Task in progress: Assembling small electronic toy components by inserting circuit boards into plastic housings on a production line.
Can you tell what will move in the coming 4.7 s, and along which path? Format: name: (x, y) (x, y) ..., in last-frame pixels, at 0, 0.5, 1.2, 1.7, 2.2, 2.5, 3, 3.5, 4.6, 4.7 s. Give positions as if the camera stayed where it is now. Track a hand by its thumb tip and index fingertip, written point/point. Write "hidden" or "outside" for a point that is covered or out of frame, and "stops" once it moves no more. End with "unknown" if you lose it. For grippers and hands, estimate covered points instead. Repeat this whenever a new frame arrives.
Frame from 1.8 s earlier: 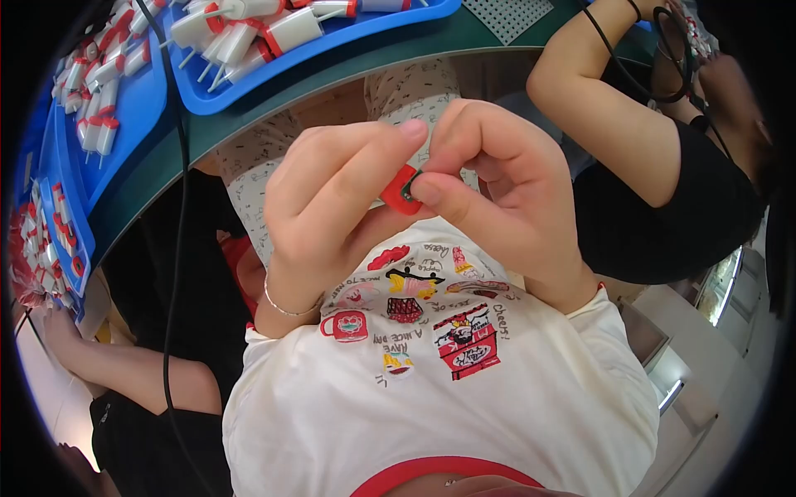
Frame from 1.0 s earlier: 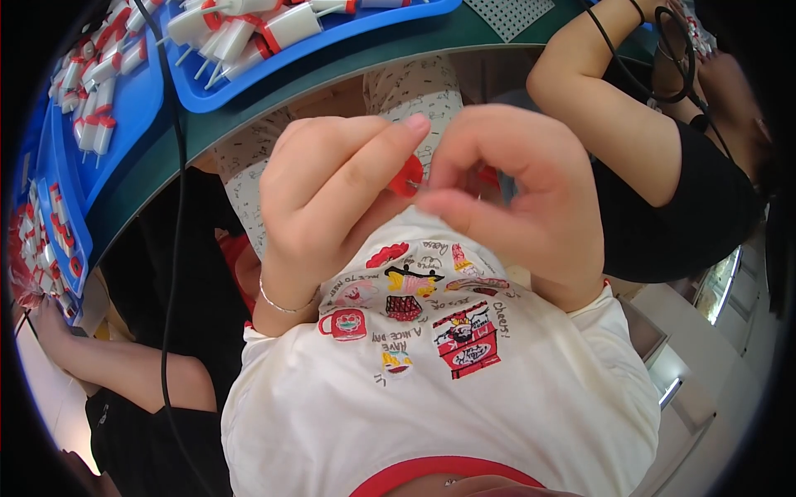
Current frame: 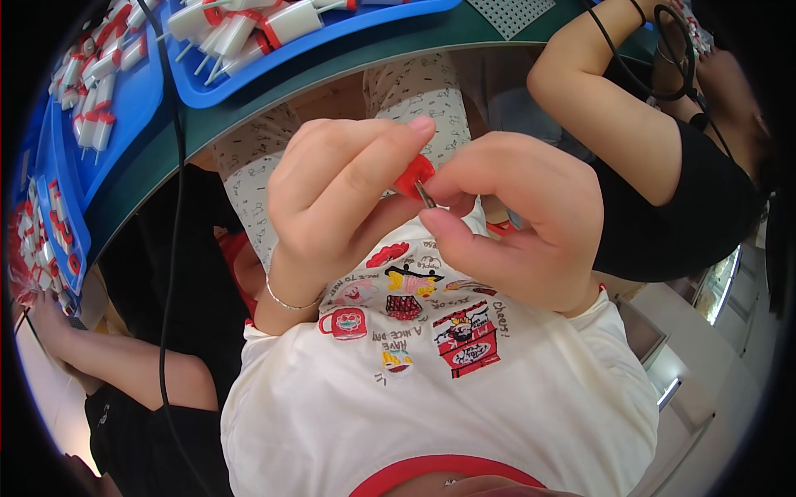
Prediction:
white plug housing with red cap: (412, 178) (418, 186) (412, 170) (409, 162) (401, 163) (396, 154) (405, 159) (415, 164) (414, 172) (415, 172)
small green circuit board: (425, 195) (432, 185) (469, 199) (460, 199) (462, 219) (471, 216) (464, 219) (448, 180) (427, 166) (427, 166)
left hand: (423, 199)/(424, 125) (439, 206)/(435, 135) (438, 198)/(432, 120) (432, 186)/(424, 110) (423, 189)/(415, 108) (420, 178)/(407, 96) unknown
right hand: (437, 208)/(442, 192) (458, 186)/(460, 179) (488, 201)/(480, 183) (482, 198)/(474, 189) (476, 224)/(467, 207) (481, 221)/(468, 210) (481, 214)/(466, 210) (468, 182)/(467, 175) (439, 169)/(444, 157) (439, 168)/(445, 157)

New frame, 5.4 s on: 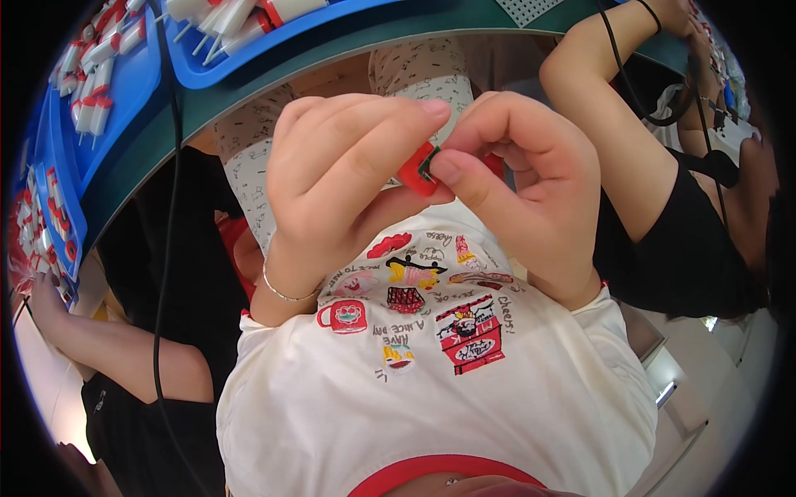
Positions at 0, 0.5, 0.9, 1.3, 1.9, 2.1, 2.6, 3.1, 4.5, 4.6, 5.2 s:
white plug housing with red cap: (415, 171) (413, 185) (419, 191) (421, 183) (396, 180) (397, 182) (397, 167) (412, 169) (420, 185) (420, 185) (402, 146)
small green circuit board: (428, 165) (424, 176) (428, 182) (429, 176) (405, 179) (405, 181) (409, 168) (421, 167) hidden hidden (413, 141)
strip of green circuit boards: hidden hidden hidden hidden (443, 213) (440, 210) (462, 186) hidden (479, 168) (478, 168) (457, 143)
left hand: (448, 188)/(436, 114) (435, 182)/(431, 122) (430, 180)/(437, 129) (427, 175)/(420, 124) (419, 167)/(400, 117) (424, 170)/(396, 123) (416, 161)/(388, 110) (416, 155)/(400, 107) (430, 153)/(433, 129) (429, 153)/(432, 127) (390, 142)/(398, 100)
right hand: (444, 166)/(457, 162) (437, 167)/(455, 160) (444, 166)/(458, 156) (454, 170)/(469, 167) (455, 217)/(423, 175) (452, 213)/(418, 175) (458, 194)/(441, 151) (452, 182)/(458, 156) (445, 178)/(462, 160) (444, 178)/(460, 161) (434, 152)/(433, 135)

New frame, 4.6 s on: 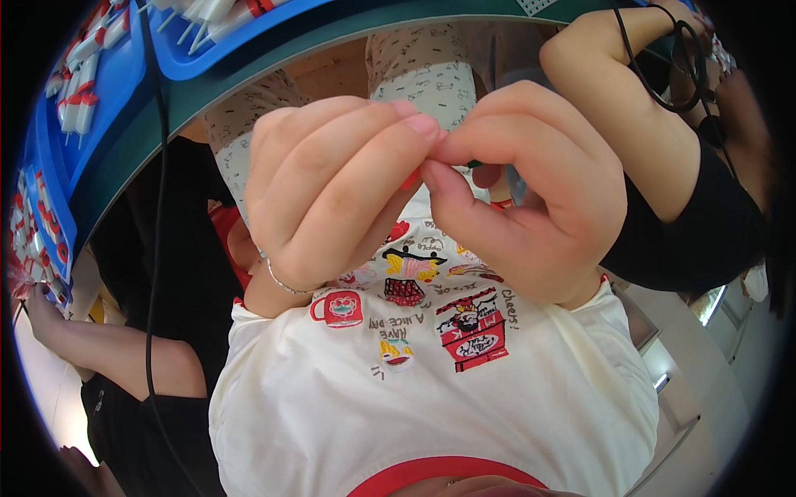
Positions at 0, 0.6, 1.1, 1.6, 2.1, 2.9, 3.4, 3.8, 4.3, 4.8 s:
white plug housing with red cap: (412, 181) (393, 138) (403, 143) (405, 144) (413, 147) (408, 137) (392, 149) (396, 149) (399, 148) (414, 143)
small green circuit board: hidden (405, 133) (412, 138) (412, 139) (421, 145) (413, 145) (400, 144) (407, 147) (408, 145) (409, 141)
strip of green circuit boards: (475, 164) (452, 136) (459, 133) (461, 141) (469, 149) (462, 153) (444, 153) (458, 148) (456, 144) (465, 132)
left hand: (422, 145)/(425, 120) (382, 132)/(389, 89) (396, 135)/(397, 92) (413, 143)/(405, 101) (437, 164)/(414, 137) (424, 157)/(401, 140) (415, 152)/(390, 142) (425, 157)/(392, 142) (425, 155)/(398, 143) (411, 140)/(406, 130)
right hand: (438, 173)/(455, 157) (428, 145)/(426, 128) (442, 140)/(440, 128) (432, 148)/(445, 139) (441, 154)/(457, 144) (445, 159)/(460, 150) (424, 158)/(423, 148) (432, 158)/(440, 147) (439, 155)/(445, 146) (447, 147)/(444, 129)

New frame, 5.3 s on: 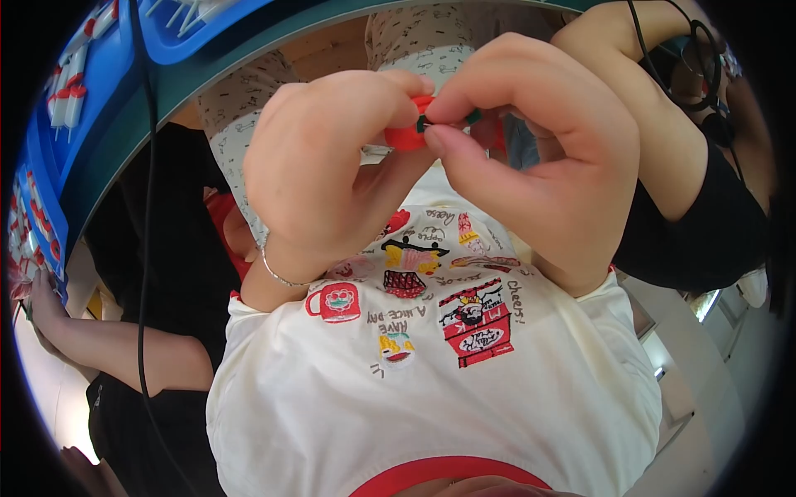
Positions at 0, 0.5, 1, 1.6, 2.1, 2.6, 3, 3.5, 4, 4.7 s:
white plug housing with red cap: (409, 127) (394, 129) (398, 138) (429, 179) (419, 176) (411, 172) (410, 184) (411, 186) (423, 199) (420, 202)
small green circuit board: (422, 123) (417, 109) (427, 120) (456, 179) (442, 176) (430, 169) (440, 177) (435, 181) (445, 189) (451, 197)
strip of green circuit boards: (474, 117) (492, 118) hidden hidden hidden hidden hidden hidden hidden hidden
left hand: (422, 133)/(404, 108) (445, 146)/(397, 79) (442, 153)/(401, 98) (465, 219)/(439, 136) (449, 202)/(426, 148) (445, 197)/(414, 148) (461, 217)/(413, 148) (483, 245)/(410, 134) (472, 257)/(420, 137) (485, 249)/(438, 163)
right hand: (446, 135)/(446, 117) (446, 162)/(453, 115) (442, 184)/(457, 135) (493, 179)/(509, 163) (471, 176)/(497, 163) (457, 182)/(473, 164) (479, 205)/(476, 159) (456, 256)/(476, 174) (456, 305)/(476, 190) (444, 284)/(472, 185)

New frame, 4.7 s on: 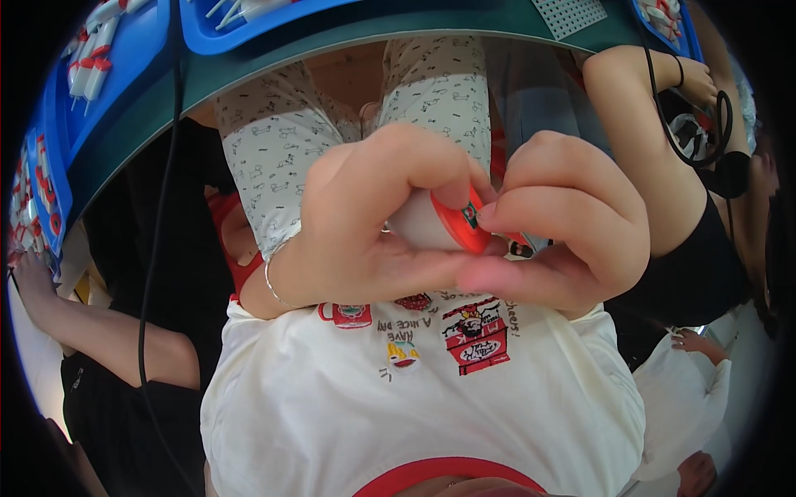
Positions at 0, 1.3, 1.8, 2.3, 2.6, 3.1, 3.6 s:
white plug housing with red cap: (443, 219) (457, 214) (461, 216) (457, 206) (453, 217) (473, 241) (477, 188)
small green circuit board: (471, 216) (476, 209) (487, 211) (484, 202) (481, 213) hidden hidden
left hand: (496, 266)/(464, 185) (489, 250)/(472, 196) (496, 246)/(482, 189) (510, 256)/(471, 174) (505, 257)/(473, 184) (473, 249)/(443, 238) (478, 196)/(447, 178)
right hand: (457, 296)/(494, 207) (469, 263)/(495, 205) (476, 280)/(502, 209) (481, 282)/(498, 202) (474, 298)/(497, 219) (465, 283)/(489, 235) (468, 227)/(491, 174)

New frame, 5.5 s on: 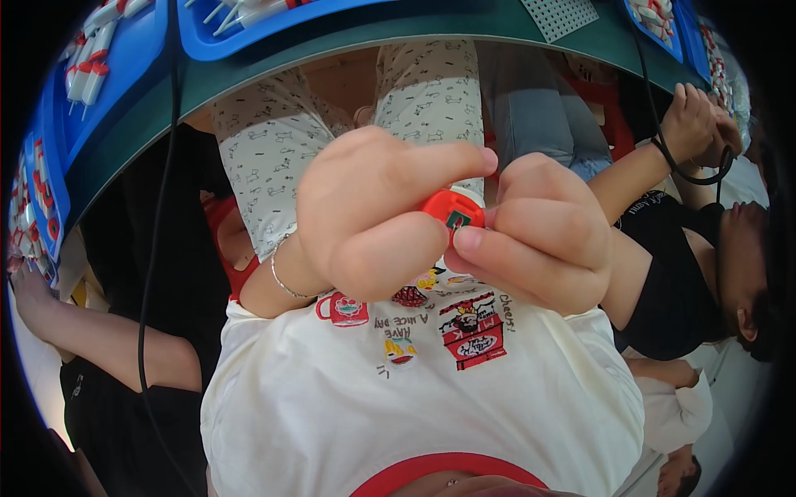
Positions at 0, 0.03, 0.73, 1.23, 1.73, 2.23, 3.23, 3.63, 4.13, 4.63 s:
white plug housing with red cap: (453, 215) (450, 215) (454, 229) (464, 226) (453, 243) (445, 222) (215, 349) outside hidden hidden
small green circuit board: (458, 221) (455, 223) (459, 238) (458, 232) (457, 226) (457, 220) (159, 291) outside hidden hidden
left hand: (444, 247)/(413, 226) (442, 246)/(410, 227) (465, 265)/(430, 237) (450, 249)/(438, 232) (458, 275)/(444, 232) (471, 264)/(451, 206) (156, 372)/(124, 238) outside unknown
right hand: (452, 244)/(465, 238) (451, 245)/(464, 240) (448, 260)/(472, 251) (449, 274)/(472, 247) (445, 284)/(460, 254) (447, 277)/(472, 246) (634, 127)/(625, 126) (624, 99)/(617, 95) (617, 102)/(614, 100) (606, 79)/(612, 56)

